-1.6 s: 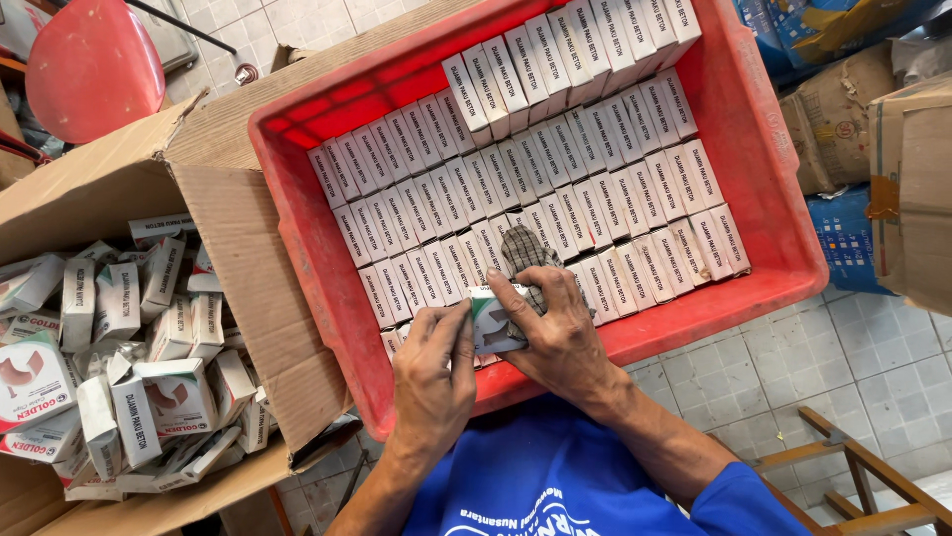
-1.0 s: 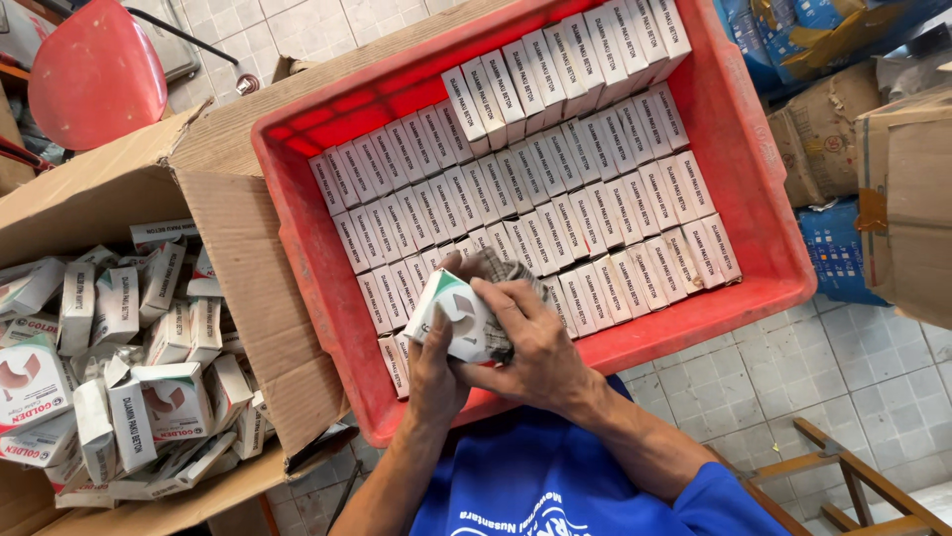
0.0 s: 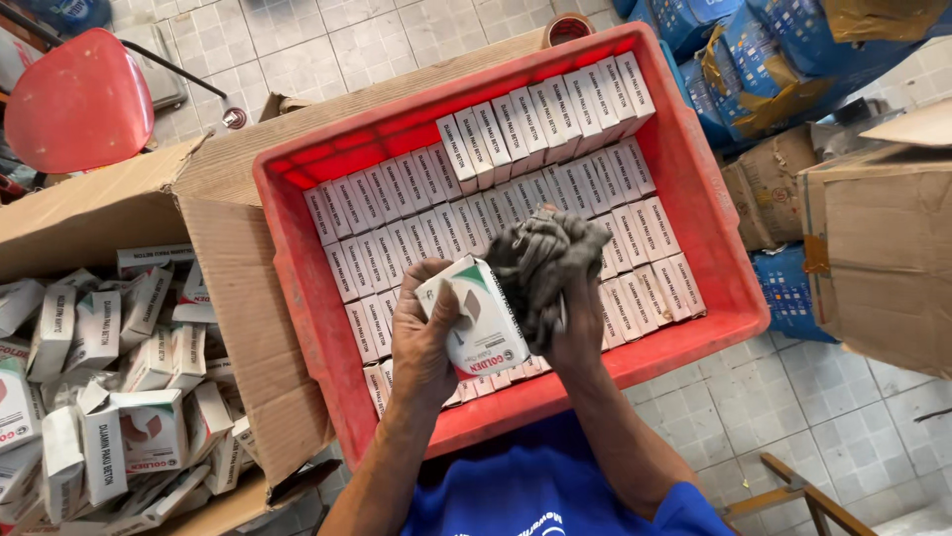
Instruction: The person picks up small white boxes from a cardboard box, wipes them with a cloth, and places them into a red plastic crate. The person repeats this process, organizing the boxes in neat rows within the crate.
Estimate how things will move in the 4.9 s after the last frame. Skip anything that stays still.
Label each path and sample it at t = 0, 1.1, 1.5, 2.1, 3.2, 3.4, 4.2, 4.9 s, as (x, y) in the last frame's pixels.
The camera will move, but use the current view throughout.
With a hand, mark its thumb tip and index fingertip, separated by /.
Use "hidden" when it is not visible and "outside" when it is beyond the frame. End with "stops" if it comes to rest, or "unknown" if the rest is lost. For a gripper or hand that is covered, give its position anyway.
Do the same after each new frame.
gray checked cloth: (544, 268) (485, 343) (485, 343) (485, 343) (485, 343) (485, 343) (485, 343) (475, 379)
small white box: (473, 317) (406, 299) hidden hidden hidden hidden (371, 319) (371, 319)
large empty cardboard box: (885, 246) (885, 246) (885, 246) outside outside outside outside outside
left hand: (456, 296)/(452, 274) (414, 292)/(369, 300) (640, 283)/(623, 290) (948, 266)/(885, 245) outside outside (782, 184)/(771, 226) (464, 338)/(480, 368)
right hand: (556, 267)/(537, 274) (550, 355)/(545, 339) (938, 351)/(932, 352) (948, 366)/outside outside outside (868, 202)/(870, 187) (466, 378)/(447, 330)

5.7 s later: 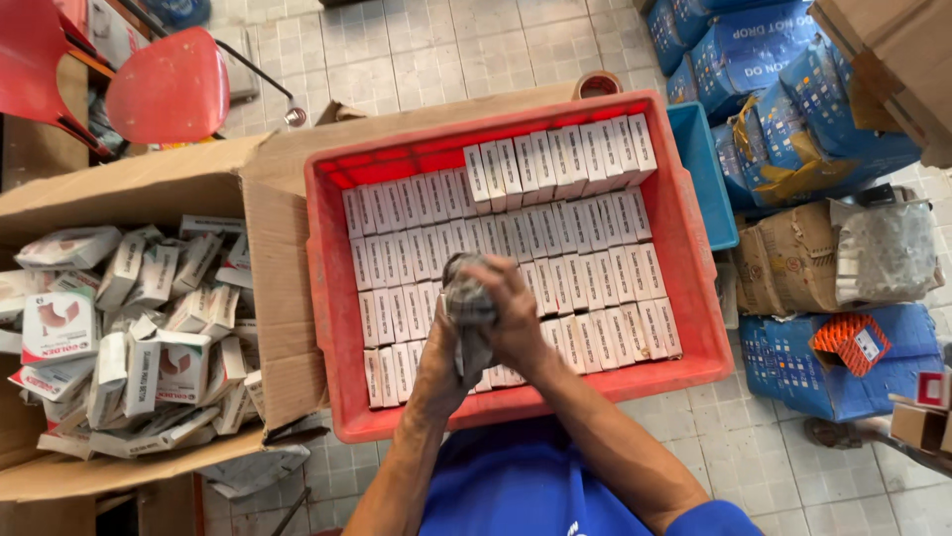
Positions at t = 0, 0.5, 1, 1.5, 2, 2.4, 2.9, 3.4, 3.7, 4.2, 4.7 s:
gray checked cloth: (470, 310) (524, 297) (544, 308) (484, 304) (493, 291) (482, 302) (496, 307) (494, 316) (492, 325) (495, 324) (499, 328)
small white box: (458, 339) (493, 330) (502, 301) (466, 297) (446, 265) (465, 260) (476, 252) (486, 267) (452, 242) (462, 178) (464, 172)
left hand: (454, 324)/(470, 277) (484, 311)/(483, 282) (475, 292)/(479, 280) (464, 278)/(480, 259) (420, 242)/(460, 237) (447, 251)/(450, 236) (481, 276)/(446, 228) (492, 288)/(477, 242) (460, 249)/(442, 228) (468, 175)/(451, 173) (497, 198)/(472, 166)
right hand: (468, 309)/(468, 273) (505, 326)/(518, 295) (525, 311)/(533, 271) (482, 318)/(482, 268) (497, 299)/(505, 264) (484, 303)/(489, 273) (490, 304)/(508, 261) (495, 304)/(498, 277) (487, 319)/(493, 292) (488, 322)/(492, 296) (487, 325)/(489, 298)

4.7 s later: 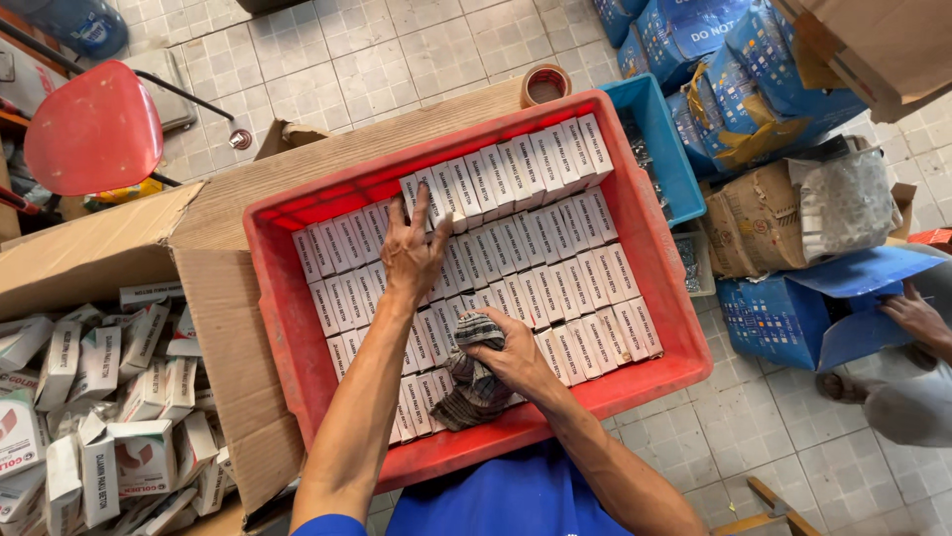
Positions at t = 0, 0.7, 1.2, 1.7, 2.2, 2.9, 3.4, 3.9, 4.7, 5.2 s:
gray checked cloth: (473, 372) (469, 375) (484, 331) (420, 392) (374, 392) (250, 464) (412, 386) (464, 329) (462, 339) (453, 384)
small white box: (13, 438) (13, 438) (13, 438) (13, 438) (13, 438) (154, 455) (361, 407) (404, 401) (423, 375) (406, 345)
left hand: (453, 224)/(423, 192) (450, 238)/(394, 190) (483, 354)/(480, 329) (320, 398)/(319, 416) (109, 475)/(35, 451) (160, 475)/(164, 429) (339, 410)/(337, 363) (387, 392)/(428, 393) (399, 352)/(439, 339) (388, 338)/(407, 321)
right hand: (463, 357)/(461, 328) (453, 368)/(452, 337) (489, 336)/(483, 310) (473, 319)/(456, 327) (413, 368)/(407, 348) (255, 506)/(249, 443) (372, 378)/(368, 372) (421, 362)/(417, 357) (445, 344)/(441, 345) (431, 402)/(450, 393)

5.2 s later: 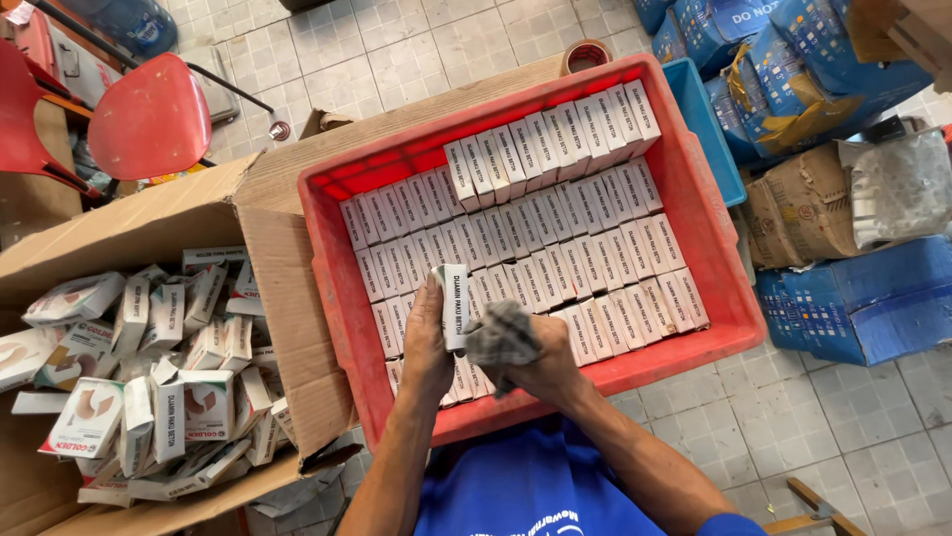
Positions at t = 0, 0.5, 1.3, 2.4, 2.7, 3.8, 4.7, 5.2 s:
gray checked cloth: (503, 339) (518, 316) (529, 298) (515, 303) (519, 292) (470, 343) (550, 305) (497, 324)
small white box: (454, 305) (473, 292) (430, 240) (444, 175) stops
small white box: (85, 418) (85, 418) (85, 418) (85, 418) (85, 418) (79, 412) (475, 330) (487, 327)
left hand: (438, 296)/(455, 283) (442, 298)/(461, 283) (413, 256)/(405, 261) (457, 178)/(438, 198) (451, 189)/(434, 195) (103, 404)/(67, 434) (487, 355)/(470, 315) (494, 347)/(483, 324)
right hand: (482, 356)/(500, 348) (507, 316)/(505, 296) (509, 310)/(524, 291) (498, 317)/(511, 300) (522, 289)/(521, 298) (501, 314)/(470, 329) (492, 334)/(502, 286) (477, 377)/(475, 331)

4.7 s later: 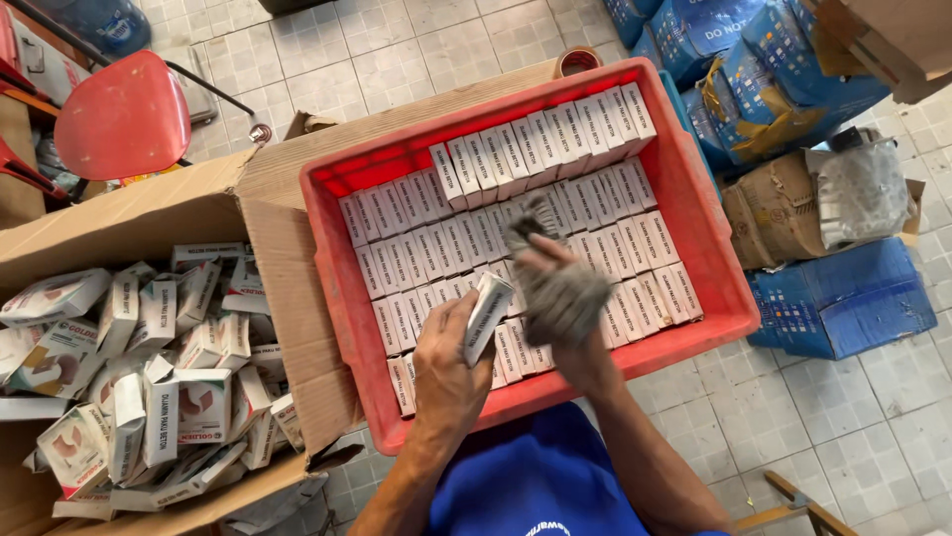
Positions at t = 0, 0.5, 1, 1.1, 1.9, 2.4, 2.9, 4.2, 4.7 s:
gray checked cloth: (559, 290) (510, 308) (546, 333) (574, 303) (533, 359) (533, 342) (536, 319) (429, 332) (385, 356)
small white box: (485, 317) (498, 313) (512, 309) (536, 342) (456, 291) (419, 170) (421, 176) stops
small white box: (117, 313) (117, 313) (117, 313) (117, 313) (117, 313) (117, 313) (117, 313) (99, 314) (265, 317)
left hand: (496, 343)/(478, 303) (500, 336)/(489, 314) (510, 322)/(532, 326) (516, 327)/(543, 339) (452, 265)/(456, 279) (409, 156)/(418, 203) (422, 161)/(404, 187) (126, 316)/(100, 350) (255, 374)/(233, 323)
right hand: (502, 321)/(512, 272) (492, 361)/(488, 316) (526, 345)/(539, 304) (563, 301)/(553, 284) (533, 368)/(550, 372) (532, 361)/(552, 366) (518, 341)/(521, 344) (486, 295)/(468, 296) (407, 345)/(392, 295)

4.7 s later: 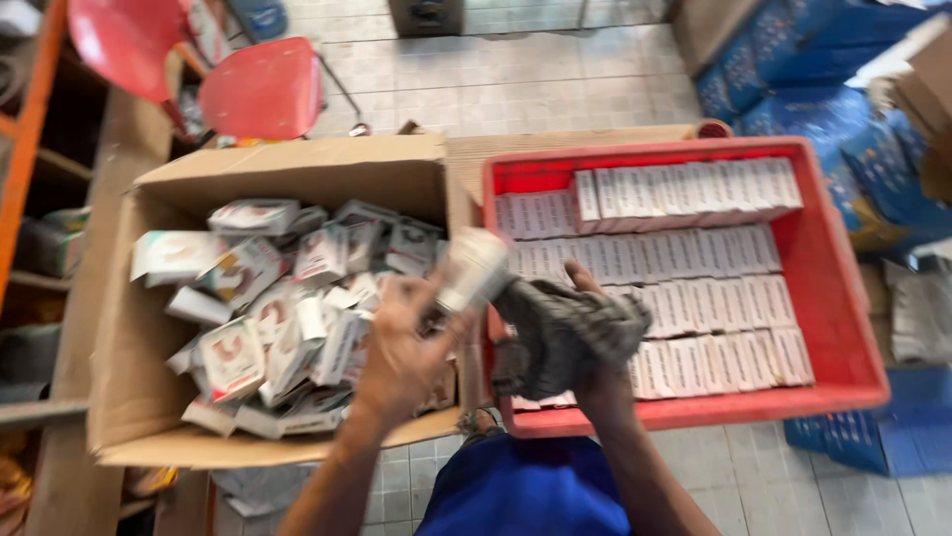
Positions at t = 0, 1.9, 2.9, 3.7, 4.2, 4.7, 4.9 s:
gray checked cloth: (565, 335) (753, 318) (762, 308) (660, 297) (651, 300) (645, 307) (648, 308)
small white box: (470, 274) (710, 329) (654, 315) (566, 278) (545, 203) stops
left hand: (472, 318)/(449, 271) (712, 313)/(686, 270) (652, 316)/(647, 316) (592, 292)/(555, 279) (558, 208)/(547, 220) (572, 192)/(540, 213) (588, 215)/(551, 220)
right hand: (601, 327)/(575, 282) (744, 316)/(790, 305) (703, 310)/(705, 298) (664, 289)/(671, 277) (646, 300)/(656, 278) (648, 305)/(642, 294) (661, 304)/(639, 300)

